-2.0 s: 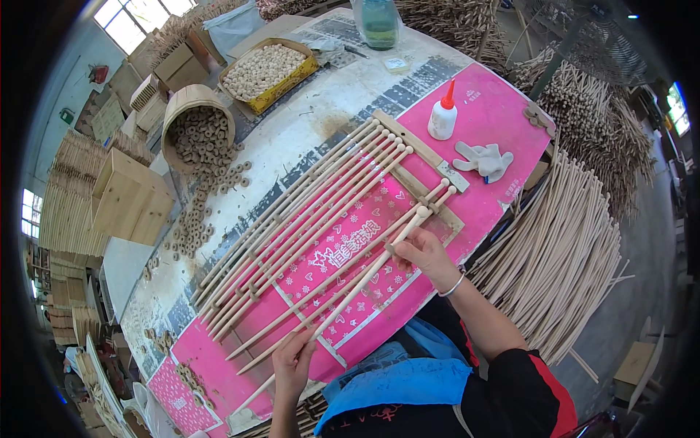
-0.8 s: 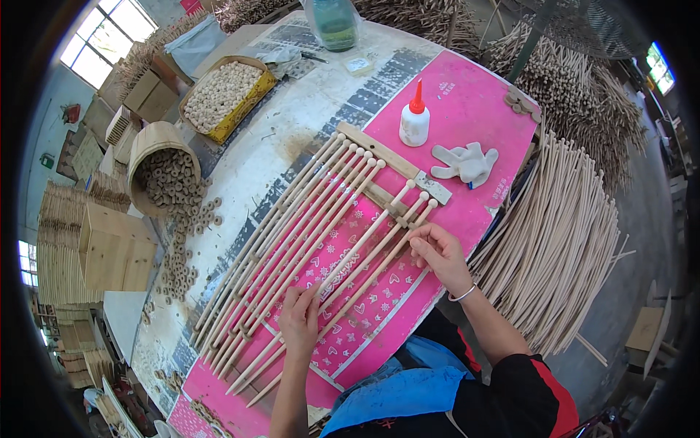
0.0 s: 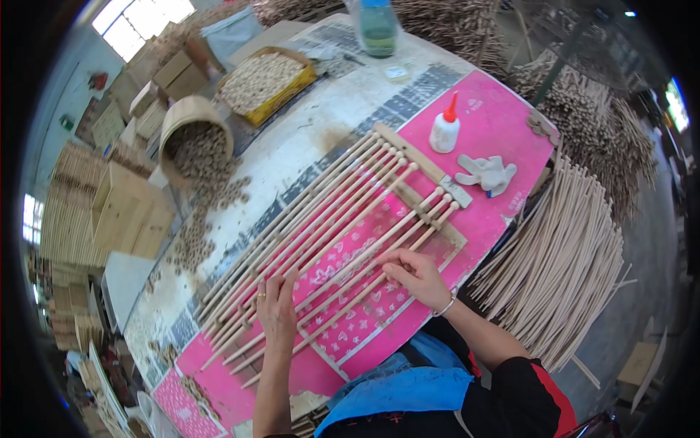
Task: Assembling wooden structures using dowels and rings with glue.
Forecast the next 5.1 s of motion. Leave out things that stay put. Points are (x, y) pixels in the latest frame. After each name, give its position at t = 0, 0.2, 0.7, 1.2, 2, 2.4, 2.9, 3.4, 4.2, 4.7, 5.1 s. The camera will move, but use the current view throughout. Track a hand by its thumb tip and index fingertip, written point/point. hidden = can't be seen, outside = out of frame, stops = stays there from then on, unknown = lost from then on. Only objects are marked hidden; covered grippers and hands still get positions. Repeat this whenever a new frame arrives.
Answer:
ball-tipped wooden dowel with rings: (310, 261) (329, 286) (346, 283) (341, 300) (330, 318) (334, 307) (337, 260) (325, 268) stops
ball-tipped wooden dowel with rings: (301, 250) (301, 250) (301, 250) (301, 250) (301, 250) (301, 250) (301, 250) (301, 250) (336, 275) (326, 301) (331, 304)
left hand: (288, 292)/(294, 272) (296, 321)/(303, 298) (283, 362)/(274, 343) (323, 329)/(302, 296) (313, 342)/(311, 328) (316, 330)/(315, 316) (337, 260)/(339, 248) (326, 262)/(326, 241) (280, 330)/(271, 306) (319, 322)/(307, 292) (317, 326)/(304, 292)
right hand: (386, 266)/(379, 256) (367, 250)/(352, 250) (370, 249)/(360, 261) (325, 326)/(315, 312) (373, 270)/(365, 260) (385, 256)/(382, 254) (419, 242)/(415, 238) (418, 244)/(412, 241) (377, 233)/(365, 245) (334, 290)/(325, 297) (343, 297)/(332, 285)

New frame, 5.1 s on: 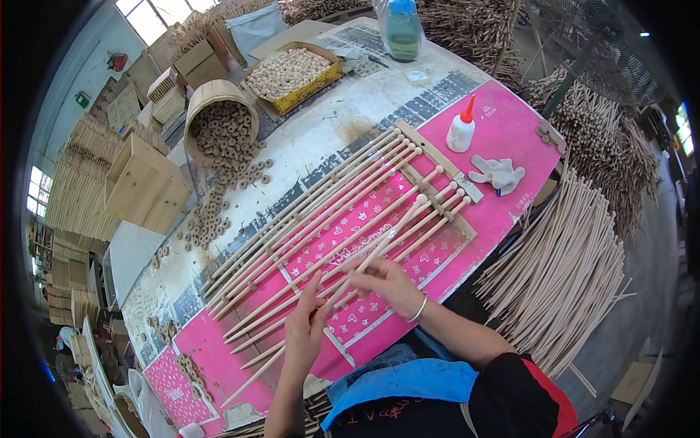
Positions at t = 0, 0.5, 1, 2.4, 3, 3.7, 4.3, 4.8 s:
ball-tipped wooden dowel with rings: (337, 295) (334, 303) (339, 294) (331, 253) stops
ball-tipped wooden dowel with rings: (314, 232) (314, 232) (314, 232) (310, 236) (342, 263) (335, 291) (333, 294) (339, 282)
left hand: (326, 307)/(316, 273) (320, 317)/(318, 296) (325, 309)/(328, 293) (294, 259)/(303, 240) (268, 341)/(257, 315) (317, 316)/(306, 283) (305, 330)/(306, 310) (307, 316)/(308, 299)
right hand: (354, 278)/(343, 268) (386, 245)/(380, 242) (401, 242)/(394, 242) (392, 243)/(383, 238) (379, 220)/(369, 231) (336, 288)/(327, 280) (382, 240)/(371, 231) (394, 230)/(389, 231)

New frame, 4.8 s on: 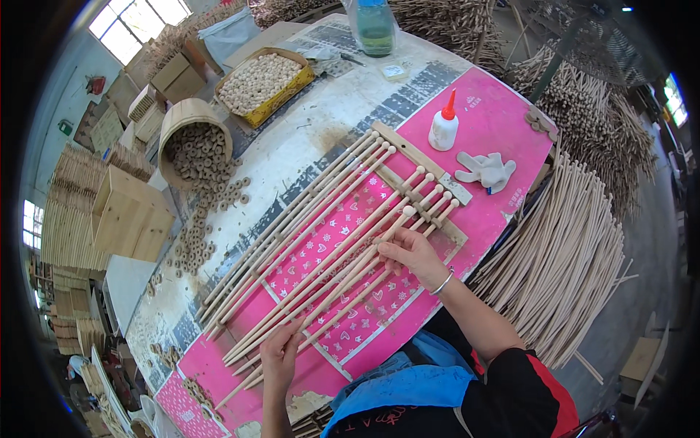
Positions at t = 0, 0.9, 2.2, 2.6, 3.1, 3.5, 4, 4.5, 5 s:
ball-tipped wooden dowel with rings: (329, 299) (319, 257) (312, 254) stops
ball-tipped wooden dowel with rings: (296, 239) (296, 239) (345, 299) (341, 290) (329, 312) (351, 309) (360, 319) (375, 313) (372, 302)
left hand: (301, 336)/(300, 319) (315, 260)/(317, 246) (294, 356)/(292, 342) (238, 349)/(230, 334) (321, 331)/(310, 309) (336, 329)/(322, 294) (329, 349)/(334, 334) (349, 339)/(353, 326) (360, 320)/(362, 305)

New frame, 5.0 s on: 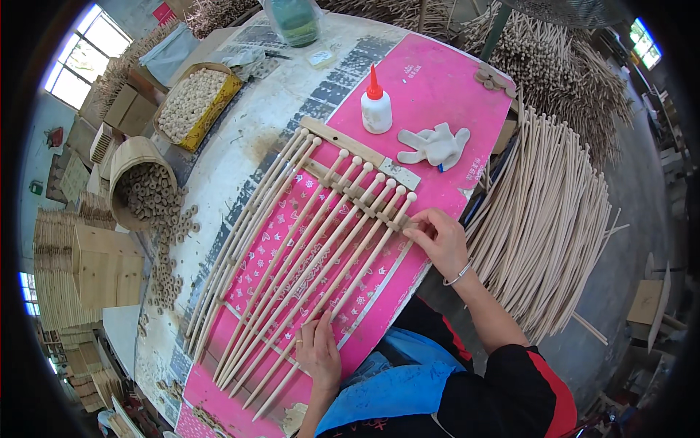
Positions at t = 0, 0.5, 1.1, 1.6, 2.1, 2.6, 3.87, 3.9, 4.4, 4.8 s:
ball-tipped wooden dowel with rings: (271, 260) (271, 260) (277, 267) (282, 270) (289, 267) (279, 267) stops
ball-tipped wooden dowel with rings: (247, 244) (247, 244) (247, 244) (247, 244) (247, 244) (252, 260) (288, 320) (289, 322) (297, 334) (325, 326)
left hand: (329, 327)/(327, 312) (327, 325)/(325, 311) (266, 284)/(257, 269) (276, 273)/(271, 260) (274, 271)/(271, 259) (243, 276)/(242, 261) (278, 345)/(265, 324) (277, 347)/(265, 328) (284, 361)/(280, 348) (310, 353)/(309, 340)
right hand: (406, 232)/(417, 224) (399, 236)/(395, 224) (384, 204)/(378, 193) (336, 181)/(327, 175) (338, 180)/(328, 175) (306, 221)/(303, 213) (287, 314)/(278, 305) (290, 307)/(282, 299) (332, 275)/(321, 262) (375, 273)/(368, 264)

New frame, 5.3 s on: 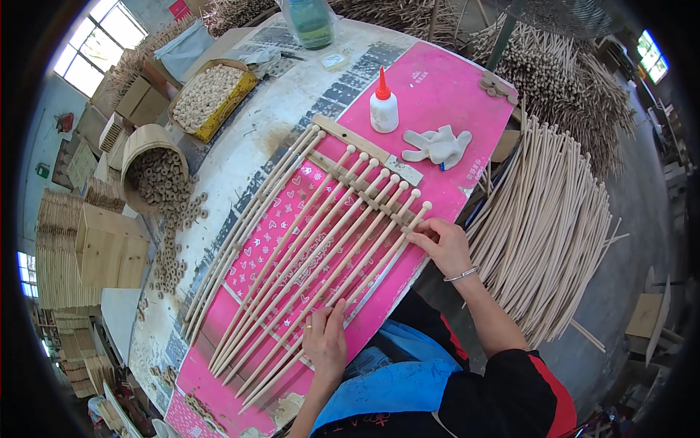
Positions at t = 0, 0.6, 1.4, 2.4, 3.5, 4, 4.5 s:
ball-tipped wooden dowel with rings: (247, 235) (247, 235) (245, 247) (279, 309) (264, 258) (274, 252) (268, 258)
left hand: (339, 317)/(340, 302) (302, 302)/(295, 285) (232, 265)/(229, 261) (252, 365)/(252, 363) (240, 295)/(240, 292) (251, 277)/(249, 271) (232, 261)/(229, 256)
right hand: (409, 239)/(417, 234) (417, 232)/(427, 228) (322, 252)/(321, 249) (302, 247)/(300, 242) (341, 208)/(343, 207) (344, 210)/(340, 208) (323, 231)/(318, 229)

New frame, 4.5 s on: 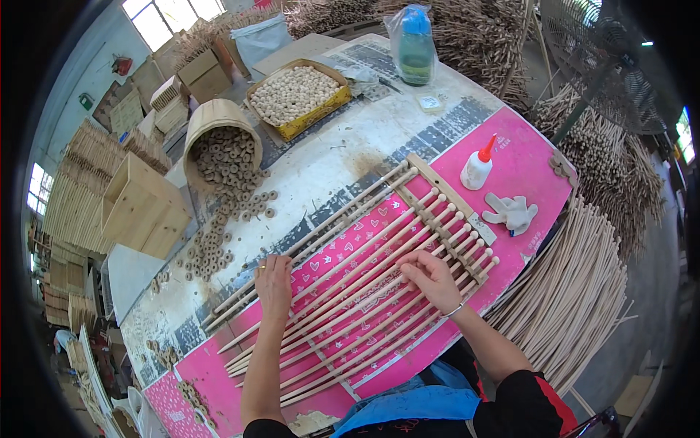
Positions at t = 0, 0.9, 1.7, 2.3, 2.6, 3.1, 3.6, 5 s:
ball-tipped wooden dowel with rings: (304, 249) (318, 314) (321, 298) (318, 265) (324, 265) (318, 266) (316, 266) (300, 280)
ball-tipped wooden dowel with rings: (300, 242) (300, 242) (300, 242) (300, 242) (300, 242) (300, 242) (300, 242) (304, 266)
left hand: (288, 267)/(287, 261) (273, 367)/(271, 358) (273, 340)/(274, 331) (297, 285)/(299, 275) (299, 284)/(303, 275) (301, 280)/(304, 271) (301, 279)/(305, 269) (237, 338)/(232, 324)
right hand: (404, 266)/(398, 262) (384, 256)/(375, 250) (405, 245)/(402, 243) (420, 249)/(411, 245) (414, 252)/(407, 247) (409, 193)/(406, 187) (408, 200)/(406, 196) (320, 232)/(314, 245)

